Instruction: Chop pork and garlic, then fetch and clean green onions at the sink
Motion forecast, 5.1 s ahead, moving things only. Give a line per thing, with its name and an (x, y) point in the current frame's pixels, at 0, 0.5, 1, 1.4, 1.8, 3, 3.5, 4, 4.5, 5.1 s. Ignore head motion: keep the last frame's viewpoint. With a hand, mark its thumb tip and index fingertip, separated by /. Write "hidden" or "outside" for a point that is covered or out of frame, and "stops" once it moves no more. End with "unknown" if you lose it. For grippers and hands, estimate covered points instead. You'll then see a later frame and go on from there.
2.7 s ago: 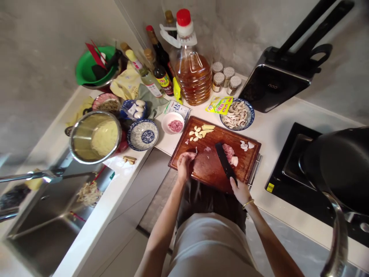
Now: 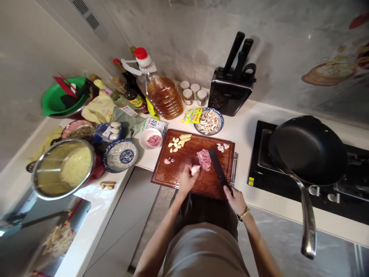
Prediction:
black cleaver: (218, 167) (203, 163) (198, 170) (195, 166) (195, 164) (198, 165) (196, 170) (192, 164) (195, 169) (195, 164)
fatty pork piece: (195, 169) (192, 176) (193, 175) (194, 174) (194, 176) stops
left hand: (198, 171)/(195, 170) (193, 181)/(193, 173) (196, 179)/(197, 178) (197, 178)/(197, 179) (197, 180)/(197, 175) (196, 180)/(198, 176) (197, 179)/(197, 181) (197, 180)/(198, 180) stops
right hand: (225, 187)/(223, 188) (213, 180)/(214, 182) (209, 189)/(211, 186) (205, 184)/(209, 187) (206, 180)/(208, 183) (208, 181)/(210, 184) (205, 183)/(208, 186) (202, 178)/(205, 182) (206, 185)/(208, 187) (206, 181)/(208, 184)

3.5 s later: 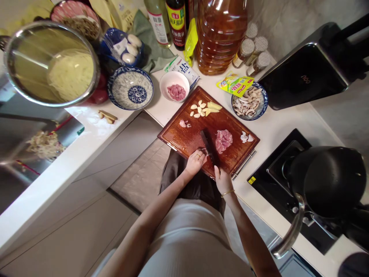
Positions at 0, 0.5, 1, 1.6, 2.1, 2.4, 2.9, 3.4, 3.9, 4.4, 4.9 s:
black cleaver: (209, 147) (207, 139) (208, 146) (211, 141) (208, 147) (208, 150) (210, 141) (207, 147) (209, 147) (221, 138) (208, 147)
right hand: (215, 165)/(213, 167) (213, 158)/(212, 162) (215, 167)/(213, 168) (216, 163)/(214, 165) (212, 166)/(211, 170) (212, 166)/(211, 169) (216, 164)/(213, 164) (214, 169)/(213, 170) (213, 167)/(212, 170) (227, 157)/(222, 162) (213, 168)/(213, 170)

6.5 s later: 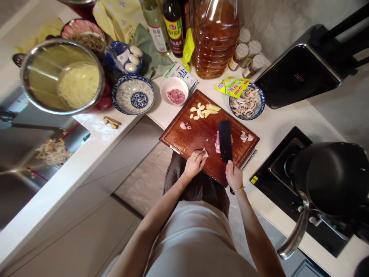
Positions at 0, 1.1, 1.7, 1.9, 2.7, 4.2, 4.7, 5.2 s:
black cleaver: (225, 141) (206, 149) (217, 143) (220, 141) (216, 145) (226, 142) (207, 150) (207, 148)
right hand: (229, 162)/(224, 169) (211, 166)/(212, 170) unknown

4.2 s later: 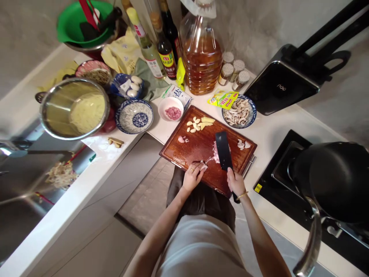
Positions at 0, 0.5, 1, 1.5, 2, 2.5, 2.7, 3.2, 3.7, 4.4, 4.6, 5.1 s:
black cleaver: (224, 151) (206, 161) (206, 159) (218, 151) (203, 159) (204, 163) (201, 154) (212, 156) (216, 157) (203, 159) (201, 158) (206, 151)
right hand: (229, 169)/(224, 177) (214, 180)/(214, 182) (212, 177)/(211, 180) (224, 169)/(221, 172) (213, 179)/(215, 183) (212, 179)/(214, 182) (212, 173)/(212, 177) (220, 176)/(219, 177) (224, 174)/(221, 176) (213, 180)/(216, 184) (211, 177)/(215, 182) (216, 167)/(216, 175)

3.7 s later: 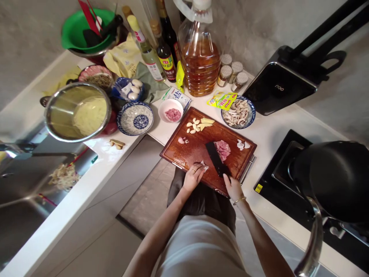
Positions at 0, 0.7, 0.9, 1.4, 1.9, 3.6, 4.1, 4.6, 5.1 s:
black cleaver: (216, 158) (203, 160) (201, 159) (206, 152) (219, 153) (207, 156) (210, 158) (211, 158) (203, 161)
right hand: (224, 174)/(222, 177) (213, 180)/(216, 185) (211, 178)/(215, 183) (216, 168)/(216, 176) (226, 173)/(224, 180) (215, 172)/(214, 179) (219, 180)/(219, 180) (220, 174)/(219, 177) (212, 181)/(215, 185)

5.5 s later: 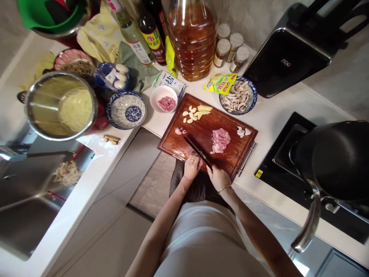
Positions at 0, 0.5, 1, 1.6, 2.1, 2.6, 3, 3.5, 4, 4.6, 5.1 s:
black cleaver: (197, 150) (203, 152) (221, 139) (200, 148) (193, 148) (220, 144) (198, 153) (200, 154) (195, 149) (210, 145) (199, 153)
left hand: (202, 161)/(201, 161) (201, 160)/(202, 159) (199, 162)/(200, 156) (199, 161)/(201, 158) (201, 161)/(200, 160) (196, 166)/(199, 160) (199, 162)/(199, 159) (199, 161)/(199, 158) (199, 161)/(200, 159) (198, 165)/(200, 160) (199, 162)/(200, 160)
right hand: (209, 169)/(213, 172) (210, 169)/(212, 172) (229, 157)/(226, 166) (209, 167)/(210, 171) (205, 166)/(209, 169) (227, 163)/(225, 170) (209, 171)/(213, 175) (209, 171)/(212, 174) (208, 169)/(212, 172) (218, 166)/(218, 168) (209, 172)/(212, 174)

